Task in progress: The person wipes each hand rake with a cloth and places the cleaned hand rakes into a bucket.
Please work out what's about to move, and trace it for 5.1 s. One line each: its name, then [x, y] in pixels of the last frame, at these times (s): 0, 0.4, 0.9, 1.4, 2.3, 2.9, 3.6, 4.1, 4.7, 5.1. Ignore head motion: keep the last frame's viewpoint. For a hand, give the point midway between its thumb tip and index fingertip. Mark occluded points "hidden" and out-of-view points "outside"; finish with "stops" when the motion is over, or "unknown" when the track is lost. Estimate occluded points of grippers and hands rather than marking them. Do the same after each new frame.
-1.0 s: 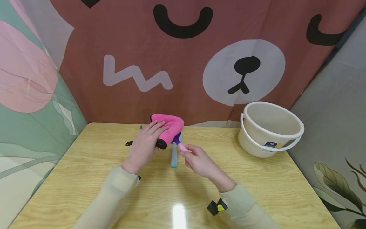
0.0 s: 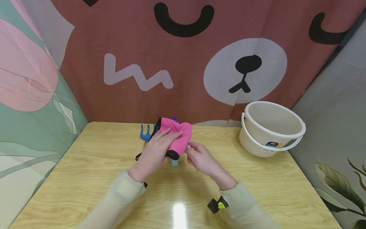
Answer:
pink cloth with black trim: [176, 135] [174, 134] [170, 129] [171, 132] [172, 136] [179, 140] [166, 130] [168, 130] [172, 133] [175, 135]
purple hand rake with pink handle: [186, 146] [185, 146] [178, 142] [179, 143] [183, 147] [178, 126] [176, 143] [177, 141] [182, 144] [184, 147]
left hand: [180, 143] [177, 141] [168, 134] [170, 138] [174, 144] [180, 148] [164, 135] [167, 136] [173, 137] [175, 139]
right hand: [185, 151] [184, 151] [182, 153] [182, 154] [182, 153] [187, 152] [179, 155] [180, 154] [182, 151] [183, 151]

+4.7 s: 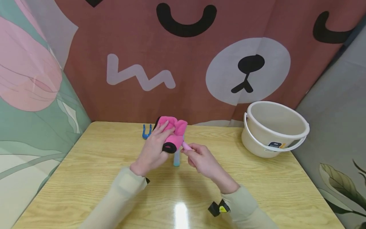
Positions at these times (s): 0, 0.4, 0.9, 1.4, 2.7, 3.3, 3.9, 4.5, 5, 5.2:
pink cloth with black trim: [174, 132] [177, 135] [160, 129] [136, 116] [156, 134] [170, 144] [177, 149] [159, 135] [150, 122] [153, 123]
purple hand rake with pink handle: [184, 144] [186, 146] [182, 138] [185, 135] [179, 140] [180, 135] [181, 133] [177, 138] [175, 143] [176, 142]
left hand: [175, 136] [177, 139] [159, 130] [131, 111] [155, 123] [169, 135] [177, 142] [155, 125] [147, 119] [151, 122]
right hand: [184, 151] [185, 150] [186, 150] [190, 148] [184, 152] [186, 150] [187, 150] [184, 154] [184, 159] [185, 159]

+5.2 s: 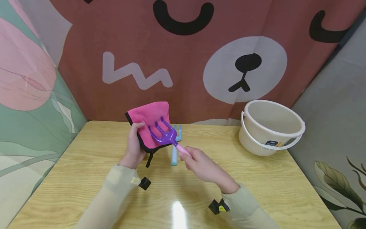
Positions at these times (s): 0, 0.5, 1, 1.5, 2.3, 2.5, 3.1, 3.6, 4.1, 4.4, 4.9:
pink cloth with black trim: [150, 122] [154, 124] [166, 134] [173, 142] [156, 128] [152, 125] [150, 117] [154, 123] [170, 135] [174, 138] [159, 131]
purple hand rake with pink handle: [173, 141] [175, 139] [176, 134] [179, 132] [175, 137] [174, 139] [172, 143] [173, 137] [176, 131] [179, 129] [175, 134]
left hand: [148, 122] [156, 128] [167, 135] [173, 135] [151, 121] [148, 120] [151, 124] [157, 129] [172, 140] [178, 140] [155, 121]
right hand: [182, 158] [182, 155] [182, 150] [184, 147] [182, 154] [181, 156] [180, 159] [178, 154] [180, 148] [183, 146] [181, 151]

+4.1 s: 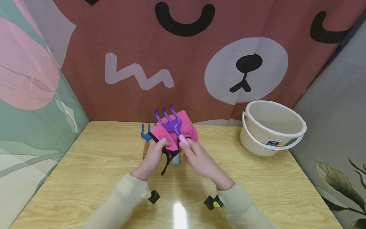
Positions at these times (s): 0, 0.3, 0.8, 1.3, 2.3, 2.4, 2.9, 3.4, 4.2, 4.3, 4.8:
pink cloth with black trim: [172, 135] [175, 137] [161, 131] [151, 118] [163, 128] [164, 128] [173, 133] [168, 132] [151, 122] [150, 123] [145, 122]
purple hand rake with pink handle: [177, 131] [180, 129] [176, 134] [174, 142] [174, 135] [175, 135] [177, 131] [177, 135] [178, 140] [182, 139] [199, 129]
left hand: [174, 139] [180, 140] [157, 121] [148, 117] [162, 129] [164, 130] [173, 137] [170, 135] [152, 126] [150, 126] [141, 122]
right hand: [182, 148] [184, 145] [182, 150] [182, 158] [179, 152] [179, 152] [181, 148] [182, 152] [185, 154] [188, 152] [204, 142]

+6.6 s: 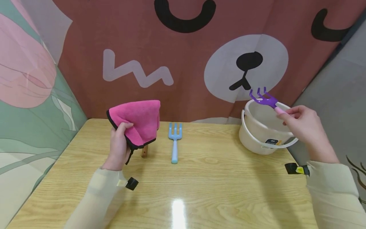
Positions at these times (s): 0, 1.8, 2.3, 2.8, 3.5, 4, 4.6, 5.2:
purple hand rake with pink handle: [273, 106] hidden hidden hidden [288, 128] stops
right hand: [284, 113] [290, 129] unknown

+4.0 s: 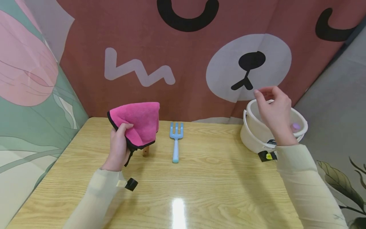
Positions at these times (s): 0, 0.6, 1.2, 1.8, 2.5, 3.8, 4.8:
pink cloth with black trim: [137, 123] [138, 124] [141, 125] [143, 125] [144, 125] [144, 124] [166, 117]
light blue hand rake: [176, 141] [176, 141] [176, 141] [176, 141] [182, 142] [189, 132] [179, 135]
left hand: [132, 120] [133, 121] [136, 123] [138, 124] [139, 125] [139, 121] [174, 125]
right hand: [260, 90] [214, 108] [185, 136] [176, 153] [180, 151] [188, 141] [179, 147]

